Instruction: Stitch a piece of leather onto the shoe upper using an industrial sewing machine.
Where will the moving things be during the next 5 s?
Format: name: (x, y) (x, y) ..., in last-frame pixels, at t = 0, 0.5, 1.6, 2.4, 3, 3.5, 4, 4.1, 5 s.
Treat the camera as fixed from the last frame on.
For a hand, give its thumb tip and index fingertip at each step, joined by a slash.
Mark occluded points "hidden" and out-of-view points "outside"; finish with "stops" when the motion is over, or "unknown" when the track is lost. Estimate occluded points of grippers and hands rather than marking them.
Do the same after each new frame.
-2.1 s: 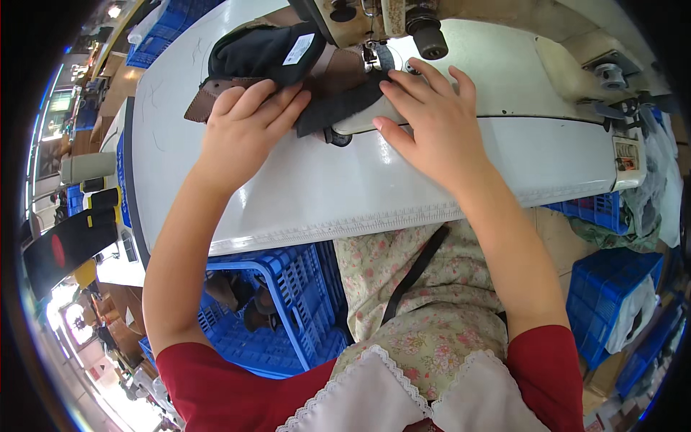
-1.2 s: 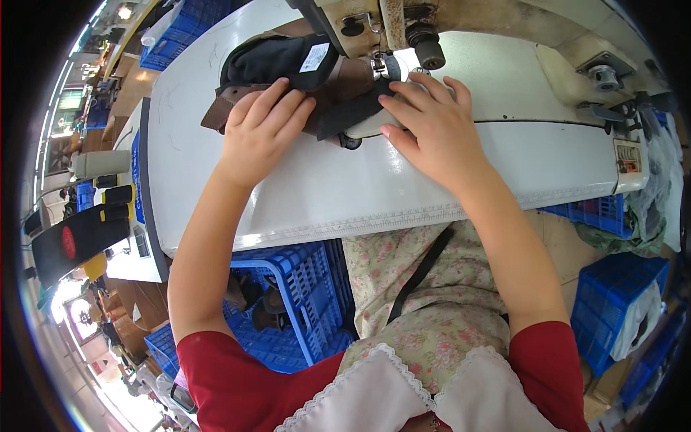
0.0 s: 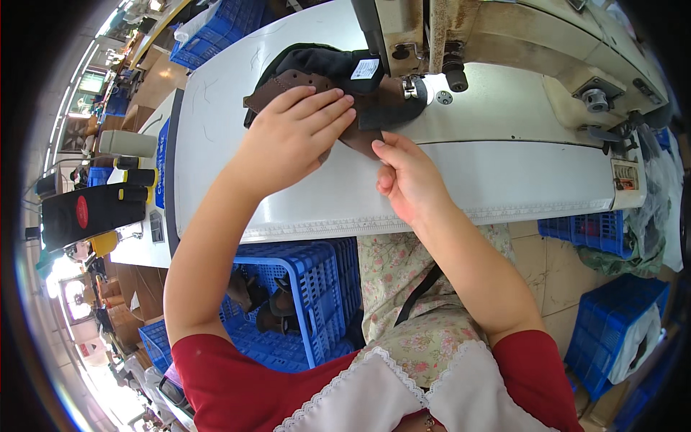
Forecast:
brown and black shoe upper: (339, 93) (335, 93) (341, 109) (342, 124) (361, 134) (358, 136) (364, 136) (367, 134) (363, 129)
left hand: (324, 141)/(351, 111) (329, 141)/(346, 115) (349, 160)/(356, 135) (373, 167)/(378, 139) (403, 163)/(397, 138) (399, 168)/(395, 141) (407, 170)/(404, 143) (410, 167)/(407, 140) (409, 161)/(406, 136)
right hand: (377, 141)/(371, 140) (377, 146)/(367, 139) (409, 137)/(411, 121) (426, 135)/(416, 116) (436, 126)/(421, 110) (434, 125)/(419, 112) (444, 122)/(423, 108) (441, 117)/(425, 105) (430, 126)/(428, 110)

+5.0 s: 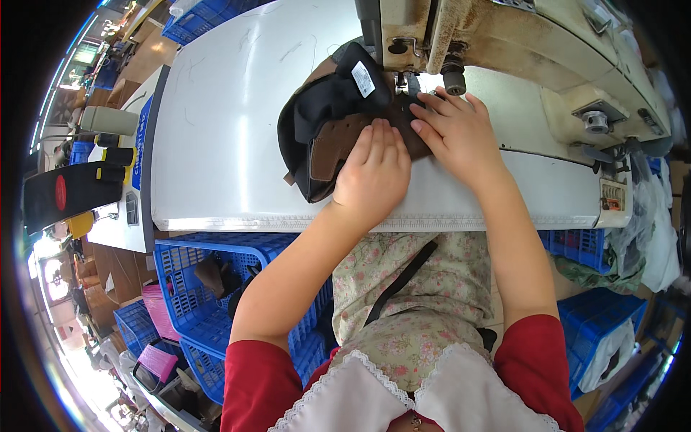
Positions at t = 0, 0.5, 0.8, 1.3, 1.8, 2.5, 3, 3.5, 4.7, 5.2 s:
brown and black shoe upper: (348, 121) (342, 118) (343, 119) (345, 116) (344, 108) (342, 112) (343, 113) (339, 118) (338, 121) (333, 111)
left hand: (392, 159)/(392, 133) (390, 157)/(389, 130) (385, 158)/(388, 129) (384, 159)/(392, 130) (388, 150)/(395, 122) (391, 169)/(401, 139) (319, 20)/(322, 1) (341, 39)/(342, 29) (323, 29)/(318, 21) (371, 137)/(379, 103)

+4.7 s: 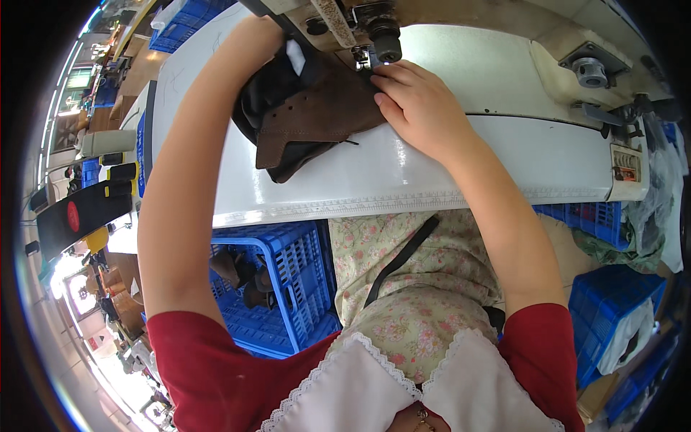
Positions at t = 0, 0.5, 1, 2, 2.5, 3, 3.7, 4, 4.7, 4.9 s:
left hand: (275, 23)/(271, 15) (343, 118)/(346, 83) (336, 126)/(349, 86) (344, 122)/(344, 90) (341, 122)/(346, 89) (344, 123)/(345, 91) (343, 140)/(352, 103) (349, 133)/(355, 100) (356, 120)/(355, 99) (359, 116)/(354, 100)

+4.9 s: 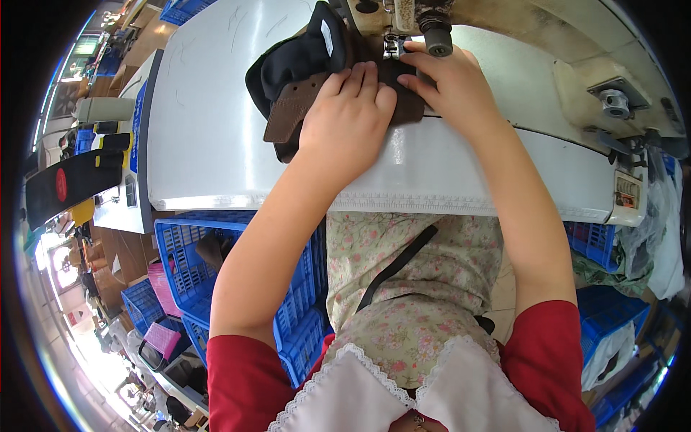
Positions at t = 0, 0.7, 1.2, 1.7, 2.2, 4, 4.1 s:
brown and black shoe upper: (326, 82) (330, 78) (329, 78) (330, 80) (332, 72) (329, 62) (330, 62)
right hand: (403, 80)/(407, 61) (407, 78)/(411, 59) (406, 76)/(410, 60) (416, 78)/(423, 78) (419, 78)/(417, 71) (432, 82)/(413, 69) (432, 82)/(413, 69)

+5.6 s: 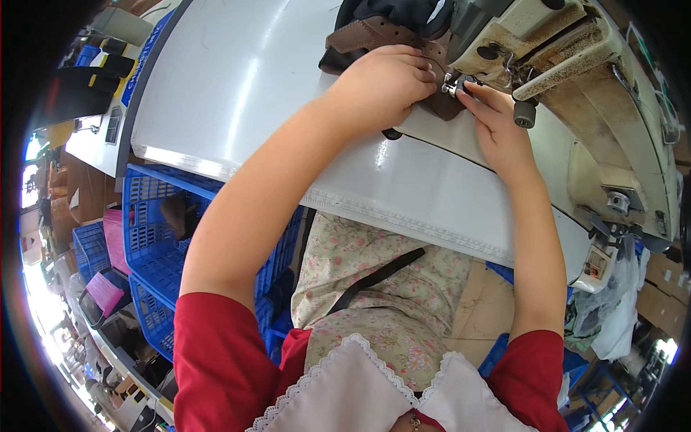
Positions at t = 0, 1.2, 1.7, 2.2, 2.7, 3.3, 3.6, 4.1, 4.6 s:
brown and black shoe upper: (394, 38) (407, 43) (403, 40) (406, 31) (406, 28) (401, 26) (398, 25) (393, 21) (388, 15)
left hand: (400, 95)/(434, 82) (396, 91)/(432, 90) (399, 89)/(432, 90) (398, 75)/(425, 81) (397, 70)/(423, 76) (393, 71)/(417, 79) (393, 70)/(415, 78) (394, 76)/(417, 82) (395, 76)/(416, 82)
right hand: (479, 116)/(459, 95) (479, 114)/(463, 96) (480, 113)/(464, 94) (479, 114)/(458, 94) (476, 111)/(458, 92) (476, 112)/(458, 91) (473, 115)/(453, 91) (464, 123)/(475, 125) (461, 121)/(472, 127)

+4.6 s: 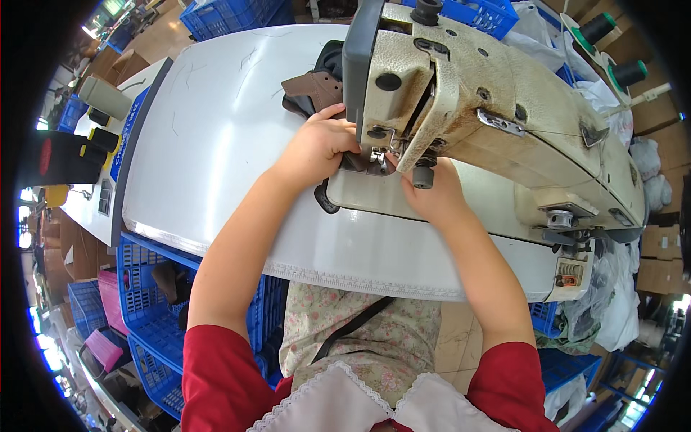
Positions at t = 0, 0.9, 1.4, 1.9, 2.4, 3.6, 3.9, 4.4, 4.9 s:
brown and black shoe upper: (324, 92) (320, 95) (294, 99) (297, 135) (296, 135) (245, 155) (244, 155) (205, 207) (224, 279)
orange-handled thread snips: (568, 281) (568, 281) (568, 281) (563, 281) (526, 299) (330, 191) (316, 189) (345, 229) (336, 237)
left hand: (336, 150)/(354, 152) (342, 148)/(364, 138) (335, 145)/(357, 133) (335, 168)/(342, 139) (340, 168)/(346, 141) (274, 207)/(281, 176) (275, 209)/(282, 180) (167, 259)/(159, 219) (163, 288)/(161, 259)
right hand: (404, 177)/(415, 179) (634, 229)/(623, 217) (621, 242)/(619, 239) (564, 287)/(566, 283) (545, 278)/(533, 269) (349, 202)/(345, 174) (342, 203)/(330, 177) (348, 229)/(346, 193) (305, 259)/(306, 231)

